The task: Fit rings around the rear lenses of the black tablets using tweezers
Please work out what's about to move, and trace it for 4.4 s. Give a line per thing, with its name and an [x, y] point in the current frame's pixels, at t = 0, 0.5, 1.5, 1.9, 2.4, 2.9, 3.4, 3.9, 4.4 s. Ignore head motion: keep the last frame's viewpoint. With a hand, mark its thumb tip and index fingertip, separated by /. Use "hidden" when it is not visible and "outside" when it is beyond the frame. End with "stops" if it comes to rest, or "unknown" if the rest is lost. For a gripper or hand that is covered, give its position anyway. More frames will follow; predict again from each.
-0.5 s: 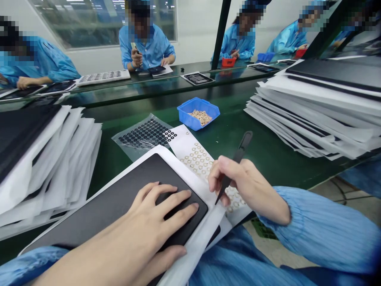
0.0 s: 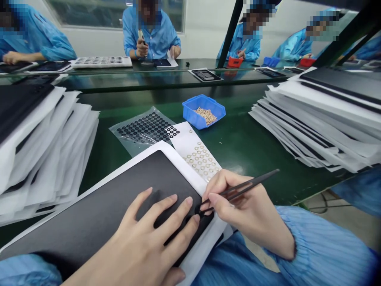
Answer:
black tweezers: [239, 189] [241, 192] [240, 192] [241, 193] [240, 190] [237, 188] [231, 178] [229, 181] [148, 125]
black tablet on white foam sheet: [116, 218] [116, 217] [115, 219] [116, 219] [114, 220] [114, 220] [115, 221] [114, 220] [138, 211]
left hand: [176, 255]/[198, 222] [177, 256]/[198, 223] [176, 255]/[199, 221] [178, 258]/[198, 223] [187, 258]/[198, 220] [181, 250]/[198, 220] [178, 255]/[199, 222] [177, 256]/[198, 224] [180, 229]/[197, 220]
right hand: [208, 197]/[213, 205] [206, 198]/[211, 206] [206, 197]/[212, 207] [206, 198]/[211, 208] [205, 196]/[211, 206] [205, 200]/[211, 207] [205, 195]/[207, 196] [208, 196]/[213, 199] [135, 126]/[145, 129]

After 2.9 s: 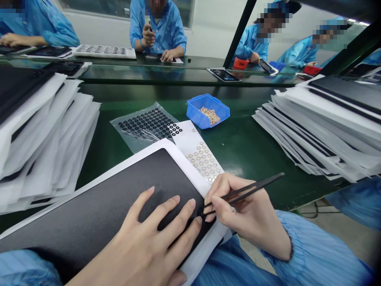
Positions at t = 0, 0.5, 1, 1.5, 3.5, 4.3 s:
black tweezers: [244, 192] [238, 182] [237, 184] [152, 121] [223, 171] [235, 157]
black tablet on white foam sheet: [113, 217] [113, 219] [113, 218] [122, 216] [44, 88] [44, 88]
clear sheet of black rings: [145, 127] [145, 127] [145, 127] [145, 127] [145, 127] [150, 120]
white sheet of gold rings: [201, 156] [201, 156] [201, 156] [201, 156] [201, 156] [222, 175]
left hand: [181, 251]/[200, 222] [179, 256]/[201, 224] [177, 257]/[200, 226] [181, 230]/[198, 221] unknown
right hand: [210, 202]/[216, 209] [210, 197]/[213, 198] [215, 198]/[218, 202] [139, 121]/[149, 125] [211, 150]/[212, 172] [224, 141]/[224, 163]

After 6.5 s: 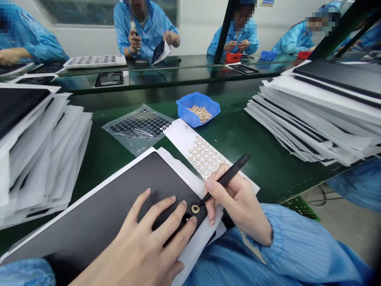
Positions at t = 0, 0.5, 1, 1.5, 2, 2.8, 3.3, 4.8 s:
black tweezers: [224, 180] [240, 183] [240, 187] [250, 153] [220, 97] [234, 185] [228, 183] [217, 176]
left hand: [190, 258]/[198, 224] [194, 248]/[199, 212] [197, 242]/[199, 209] [192, 245]/[190, 206] [183, 244]/[192, 208] [186, 247]/[192, 212] [187, 249]/[191, 214] [186, 252]/[191, 214]
right hand: [204, 180]/[213, 189] [212, 186]/[215, 191] [211, 190]/[214, 195] [220, 161]/[225, 169] [219, 96]/[221, 102] [208, 186]/[211, 195] [202, 185]/[208, 199] [192, 188]/[202, 197]

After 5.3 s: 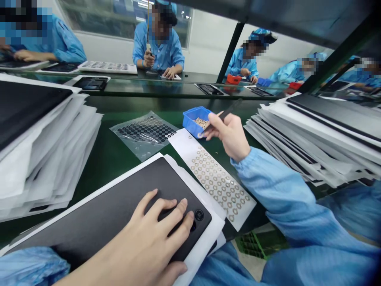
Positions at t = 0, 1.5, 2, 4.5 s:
black tweezers: [214, 123] [142, 134] [140, 129] [207, 191]
left hand: [188, 263]/[195, 223] [133, 136]/[136, 140] [134, 138]/[137, 140] unknown
right hand: [207, 113]/[209, 124] [135, 141]/[145, 142] [140, 135]/[137, 134] [203, 212]/[207, 216]

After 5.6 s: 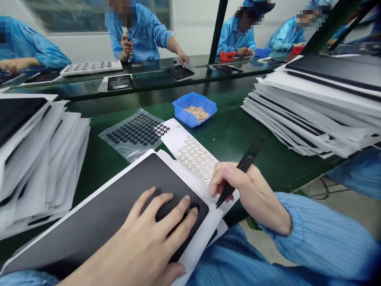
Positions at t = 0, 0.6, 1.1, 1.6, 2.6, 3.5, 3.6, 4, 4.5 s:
black tweezers: [237, 176] [233, 187] [230, 184] [224, 176] [223, 176] [222, 177] [221, 177] [160, 116] [128, 133]
left hand: [188, 261]/[201, 216] [177, 266]/[196, 219] [180, 267]/[197, 220] [193, 274]/[196, 219] [192, 270]/[196, 221] [184, 266]/[197, 223] [184, 265]/[197, 223] [183, 229]/[193, 217] [164, 210]/[170, 208]
right hand: [214, 168]/[212, 197] [200, 194]/[206, 204] [200, 196]/[205, 205] [198, 192]/[201, 196] [200, 195]/[202, 196] [197, 199]/[201, 197] [197, 198]/[203, 199] [144, 126]/[155, 131] [117, 141]/[128, 142]

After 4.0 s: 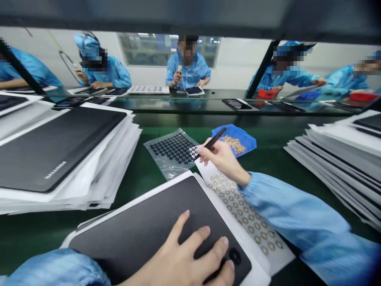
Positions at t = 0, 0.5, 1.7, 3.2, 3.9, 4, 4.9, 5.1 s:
black tweezers: [210, 144] [174, 150] [184, 148] [173, 153] [184, 143] stops
left hand: [222, 275]/[231, 265] [205, 243]/[208, 242] [169, 161]/[166, 157] [160, 168]/[166, 172] [159, 171]/[172, 169] [160, 171]/[172, 168] [168, 174]/[178, 170] [169, 175]/[177, 173]
right hand: [195, 150]/[201, 155] [164, 154]/[170, 157] [176, 147]/[181, 151] [166, 156]/[171, 159] [175, 140]/[178, 150] [175, 144]/[181, 149] [180, 149]/[183, 148] [180, 148]/[183, 147]

